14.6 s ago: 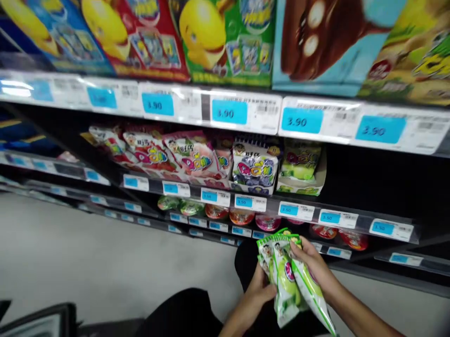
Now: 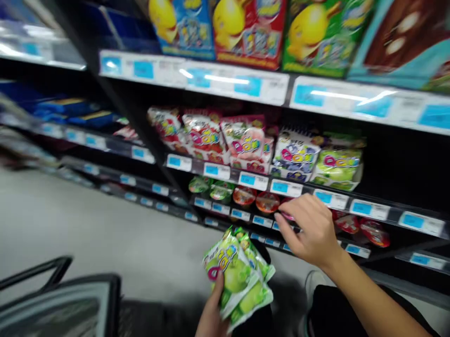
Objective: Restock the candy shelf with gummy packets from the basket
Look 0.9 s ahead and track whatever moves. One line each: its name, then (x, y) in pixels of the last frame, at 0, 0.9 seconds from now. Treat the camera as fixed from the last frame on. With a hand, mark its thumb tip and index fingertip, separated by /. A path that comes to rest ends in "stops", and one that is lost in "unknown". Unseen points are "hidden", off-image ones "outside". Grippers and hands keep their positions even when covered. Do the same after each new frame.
right hand: (282, 213)/(280, 213) (234, 265)/(232, 227)

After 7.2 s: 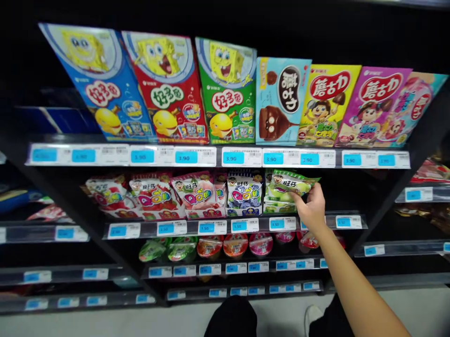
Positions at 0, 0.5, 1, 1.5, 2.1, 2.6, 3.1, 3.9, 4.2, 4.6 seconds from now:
green gummy packets: hidden hidden (302, 234) (298, 230) (327, 252) (327, 259) (328, 263) (309, 251) (306, 245) (299, 248)
green gummy packet: (291, 186) (286, 193) (293, 186) (299, 186) (314, 192) (306, 196) (298, 194) (308, 197) stops
right hand: (292, 192)/(299, 186) (288, 195)/(290, 183) (296, 193)/(296, 183) (299, 191)/(300, 186) (314, 207)/(308, 195) (300, 209)/(298, 195) (291, 204)/(295, 192) (304, 206)/(302, 193) (303, 204)/(301, 194) (310, 202)/(310, 196)

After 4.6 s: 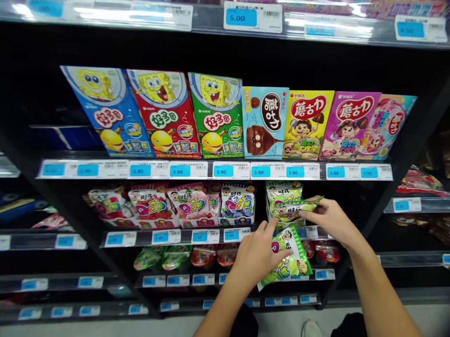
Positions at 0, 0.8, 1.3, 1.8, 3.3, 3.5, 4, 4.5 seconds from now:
green gummy packets: (287, 258) (293, 256) (324, 268) (319, 269) (331, 281) (334, 272) (341, 212) (323, 201)
green gummy display box: (278, 201) (278, 201) (266, 210) (261, 211) (265, 212) (265, 212) (268, 206) (270, 206)
left hand: (287, 249)/(277, 219) (293, 251)/(277, 221) (327, 272)/(306, 235) (321, 271)/(303, 234) (330, 298)/(336, 255) (334, 285)/(352, 260) (292, 231)/(290, 218) (291, 231)/(292, 222)
right hand: (296, 213)/(298, 206) (288, 208)/(305, 179) (294, 208)/(318, 176) (283, 205)/(300, 177) (323, 301)/(339, 244) (326, 289)/(339, 239) (321, 211)/(338, 205) (301, 197)/(323, 200)

